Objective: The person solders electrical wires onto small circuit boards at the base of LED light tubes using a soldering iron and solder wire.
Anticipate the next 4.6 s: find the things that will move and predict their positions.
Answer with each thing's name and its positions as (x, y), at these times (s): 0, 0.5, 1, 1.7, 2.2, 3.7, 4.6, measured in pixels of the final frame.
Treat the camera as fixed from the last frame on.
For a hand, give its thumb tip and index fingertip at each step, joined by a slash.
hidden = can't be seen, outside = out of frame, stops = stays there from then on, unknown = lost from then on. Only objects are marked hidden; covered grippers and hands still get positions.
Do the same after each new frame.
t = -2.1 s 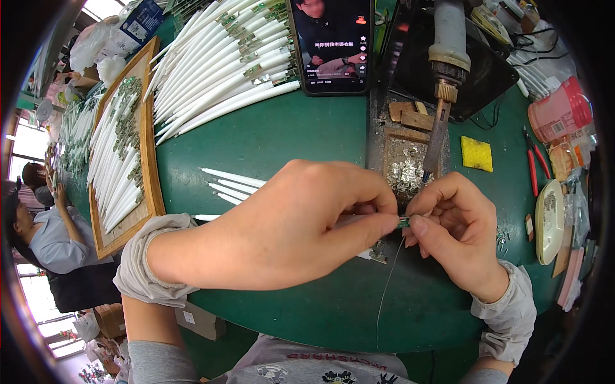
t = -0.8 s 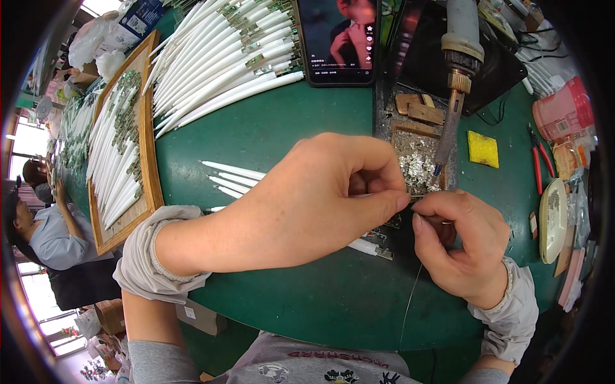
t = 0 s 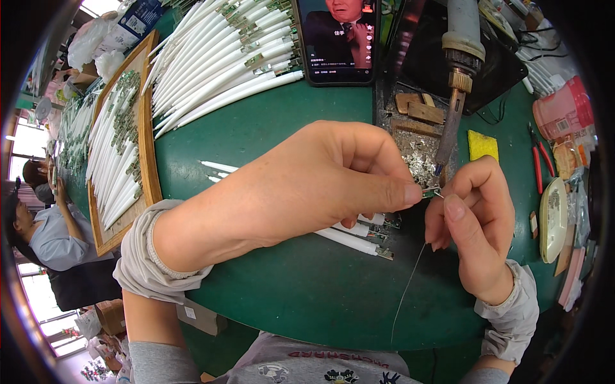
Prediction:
white LED tube with circuit board: (425, 193) (363, 211) (371, 206) (362, 207) (368, 207) (421, 198) (350, 268)
white LED tube with circuit board: (240, 92) (240, 92) (240, 92) (240, 92) (240, 92) (240, 92) (189, 111)
left hand: (412, 192)/(402, 193) (416, 187)/(407, 190) (413, 175)/(405, 190) (414, 175)/(404, 191) (412, 179)/(401, 190) (402, 201)/(398, 203) (296, 99)/(295, 86)
right hand: (450, 203)/(453, 195) (444, 198)/(452, 189) (444, 197)/(453, 187) (446, 199)/(457, 189) (438, 197)/(450, 188) (452, 183)/(457, 179) (437, 194)/(443, 191)

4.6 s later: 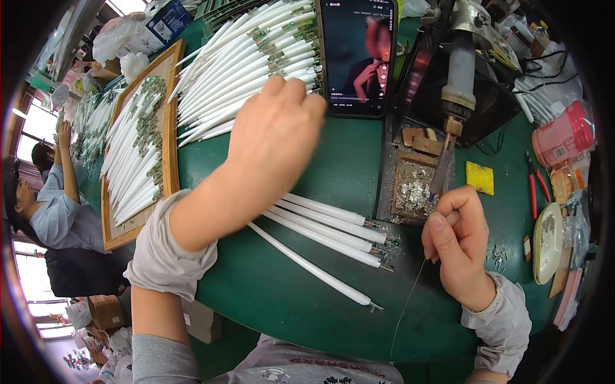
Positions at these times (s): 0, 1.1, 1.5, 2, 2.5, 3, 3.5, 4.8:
thin solder wire: (419, 275) (402, 273) (400, 272) (414, 272) (413, 272) (409, 270) (416, 270) (417, 277)
white LED tube with circuit board: (223, 129) (382, 230) (377, 227) (378, 214) (372, 210) (381, 207) (379, 207) (305, 288)
white LED tube with circuit board: hidden (240, 135) (240, 135) (240, 135) (240, 135) (240, 135) (240, 135) (201, 148)
left hand: (314, 125)/(314, 114) (383, 239)/(387, 225) (397, 241)/(392, 234) (405, 223)/(398, 218) (401, 218)/(395, 215) (408, 214)/(402, 209) (398, 214)/(395, 210) (266, 132)/(270, 129)
right hand: (433, 217)/(439, 216) (419, 242)/(423, 221) (437, 227)/(435, 210) (440, 226)/(450, 220) (440, 224)/(453, 217) (437, 220)/(449, 211) (448, 212)/(452, 209) (434, 217)/(442, 215)

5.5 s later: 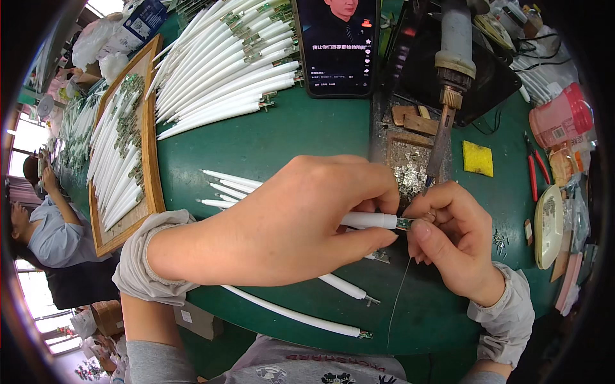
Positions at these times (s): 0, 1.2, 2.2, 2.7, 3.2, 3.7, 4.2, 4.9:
thin solder wire: (406, 273) (416, 274) (407, 264) (404, 261) (410, 261) (411, 266) (406, 265) (420, 268)
white LED tube with circuit board: (367, 221) (365, 209) (372, 195) (370, 191) (411, 197) (412, 216) (374, 217) (369, 204)
left hand: (374, 232)/(382, 212) (391, 223)/(384, 213) (397, 205)/(391, 198) (404, 200)/(398, 193) (391, 206)/(388, 204) (395, 225)/(393, 221) (386, 227)/(384, 218) (393, 213)/(387, 206)
right hand: (413, 227)/(411, 212) (418, 228)/(429, 207) (439, 210)/(441, 201) (438, 204)/(442, 193) (416, 217)/(430, 206) (418, 241)/(418, 221) (412, 221)/(419, 213) (437, 214)/(447, 206)

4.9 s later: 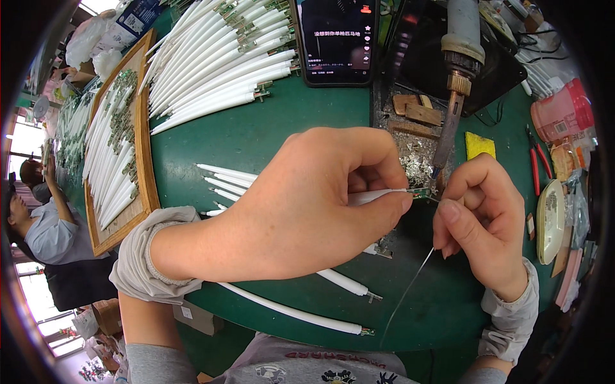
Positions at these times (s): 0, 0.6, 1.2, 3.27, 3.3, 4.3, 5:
thin solder wire: (424, 263) (419, 255) (422, 255) (405, 262) (404, 263) (401, 261) (405, 257)
white LED tube with circuit board: (371, 197) (372, 192) (372, 197) (350, 257) stops
left hand: (395, 206)/(389, 199) (402, 200)/(396, 194) (399, 206)/(395, 200) (365, 233)/(371, 214) (367, 232)/(374, 212) (388, 228)/(387, 213) (391, 215)/(389, 210)
right hand: (441, 207)/(451, 199) (446, 198)/(453, 188) (451, 201)/(459, 188) (418, 225)/(424, 199) (418, 225)/(424, 199) (414, 227)/(423, 200) (431, 207)/(432, 184)

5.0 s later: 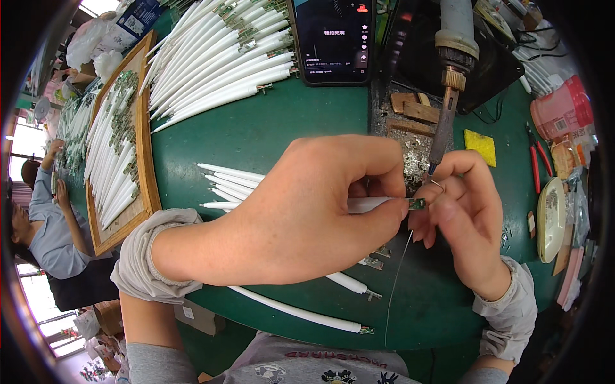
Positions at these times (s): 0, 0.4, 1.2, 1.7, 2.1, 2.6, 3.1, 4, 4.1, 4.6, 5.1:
thin solder wire: (404, 254) (406, 259) (411, 255) (410, 253) (410, 253) (409, 252) (423, 256) (413, 261) (409, 261) (403, 268) (407, 269)
white LED tube with circuit board: (369, 204) (373, 191) (368, 186) (371, 188) (370, 183) (366, 181) (377, 223) (306, 249) stops
white LED tube with circuit board: (209, 106) (209, 106) (209, 106) (209, 106) (209, 106) (209, 106) (209, 106) (194, 117) (208, 143) (365, 216) (366, 211)
left hand: (389, 212)/(387, 207) (391, 193)/(396, 186) (386, 190)/(391, 180) (391, 194)/(392, 182) (392, 192)/(392, 174) (389, 191)/(390, 177) (382, 231)/(388, 215) (287, 117)/(287, 109) (325, 149)/(329, 136) (379, 227)/(385, 202) (380, 224)/(385, 207)
right hand: (429, 204)/(431, 181) (439, 201)/(443, 193) (444, 204)/(449, 191) (439, 198)/(444, 189) (441, 197)/(446, 189) (444, 195)/(447, 184) (447, 188)/(452, 184) (432, 197)/(440, 191) (424, 204)/(432, 192) (412, 220)/(416, 206) (413, 220)/(422, 207)

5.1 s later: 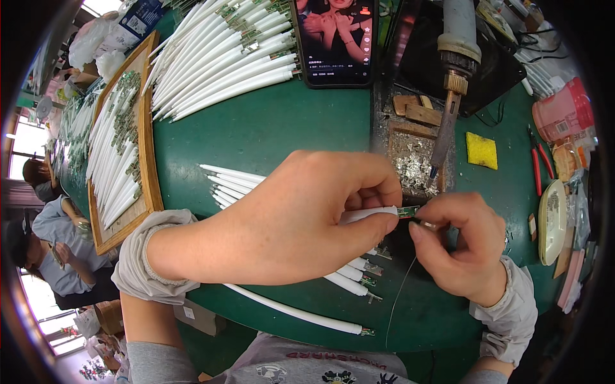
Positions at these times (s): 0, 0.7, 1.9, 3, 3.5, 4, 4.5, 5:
thin solder wire: (408, 272) (413, 271) (412, 253) (421, 255) (414, 264) (414, 262) (411, 256) (421, 259)
white LED tube with circuit board: (368, 214) (370, 218) (406, 187) (410, 189) (415, 212) (407, 212) (398, 197) (414, 191)
left hand: (381, 227)/(387, 209) (382, 228)/(386, 211) (398, 199)/(396, 193) (399, 189)/(395, 187) (399, 216)/(399, 210) (399, 221)/(398, 209) (396, 208)/(395, 201) (405, 200)/(406, 192)
right hand: (415, 223)/(423, 210) (412, 226)/(420, 213) (443, 201)/(439, 199) (435, 202)/(439, 196) (416, 231)/(423, 218) (421, 226)/(427, 211) (433, 210)/(446, 187) (452, 190)/(461, 184)

